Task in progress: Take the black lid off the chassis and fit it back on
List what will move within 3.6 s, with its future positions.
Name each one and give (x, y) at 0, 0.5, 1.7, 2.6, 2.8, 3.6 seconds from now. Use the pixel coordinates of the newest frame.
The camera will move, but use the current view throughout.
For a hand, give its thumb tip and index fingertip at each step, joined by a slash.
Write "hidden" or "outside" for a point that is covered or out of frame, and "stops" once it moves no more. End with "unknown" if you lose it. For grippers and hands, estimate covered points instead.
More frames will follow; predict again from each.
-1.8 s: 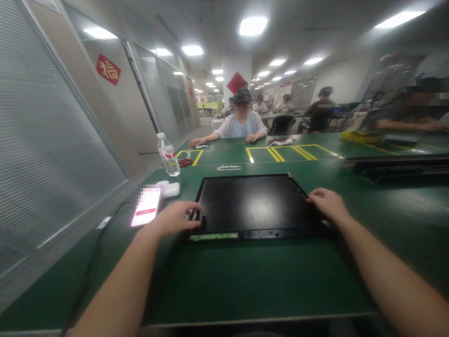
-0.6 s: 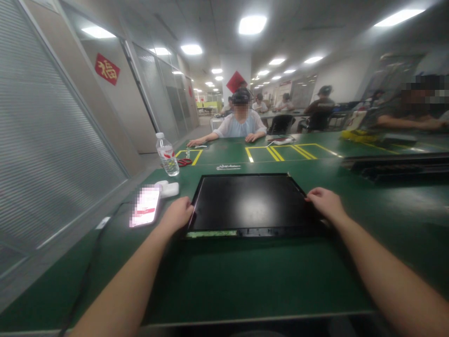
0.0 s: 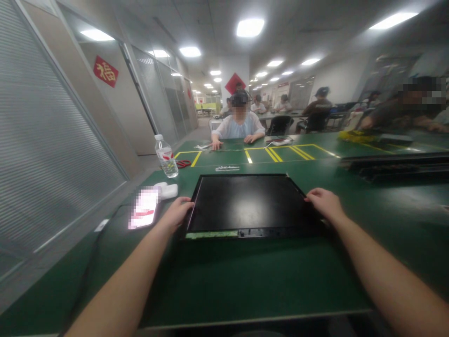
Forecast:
left hand: (195, 204)/(193, 200) (195, 197)/(192, 196) (199, 202)/(196, 199) (203, 206)/(196, 202) (203, 207)/(196, 203) (197, 195)/(196, 194)

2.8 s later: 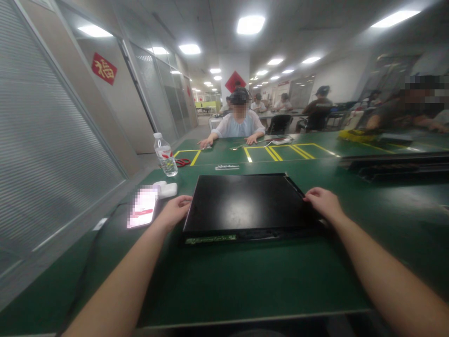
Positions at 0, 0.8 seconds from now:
left hand: (202, 206)/(195, 202) (196, 194)/(195, 193)

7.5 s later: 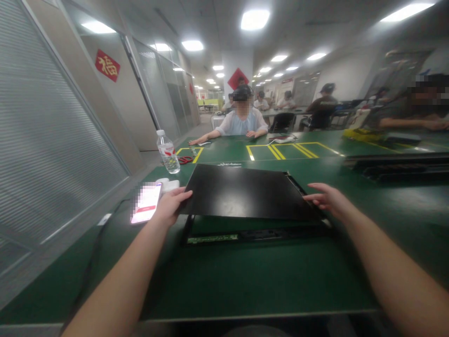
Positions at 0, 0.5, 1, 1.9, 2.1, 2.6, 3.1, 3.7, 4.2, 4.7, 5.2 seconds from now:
left hand: (194, 195)/(193, 190) (199, 197)/(198, 193) (202, 198)/(199, 194) (203, 200)/(201, 196) (203, 200)/(201, 195) (203, 200)/(201, 197) (201, 201)/(201, 197) (202, 201)/(201, 197) (203, 200)/(200, 194) (203, 200)/(200, 196) (202, 203)/(196, 202)

